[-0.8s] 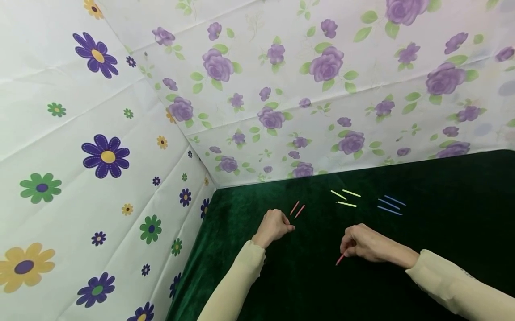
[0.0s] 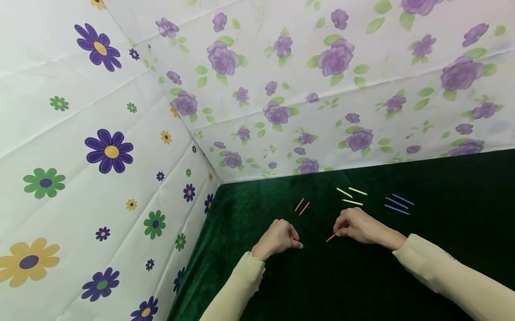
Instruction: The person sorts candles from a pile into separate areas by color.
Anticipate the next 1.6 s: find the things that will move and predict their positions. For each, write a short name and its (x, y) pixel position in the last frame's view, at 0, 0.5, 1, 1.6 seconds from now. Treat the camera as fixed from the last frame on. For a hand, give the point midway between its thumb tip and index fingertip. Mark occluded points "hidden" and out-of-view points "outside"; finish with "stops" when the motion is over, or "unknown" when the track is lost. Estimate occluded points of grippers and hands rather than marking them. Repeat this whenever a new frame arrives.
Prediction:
thin red candle: (332, 237) (320, 220) (314, 216) (314, 215)
right hand: (330, 231) (320, 216) (314, 212) (313, 211)

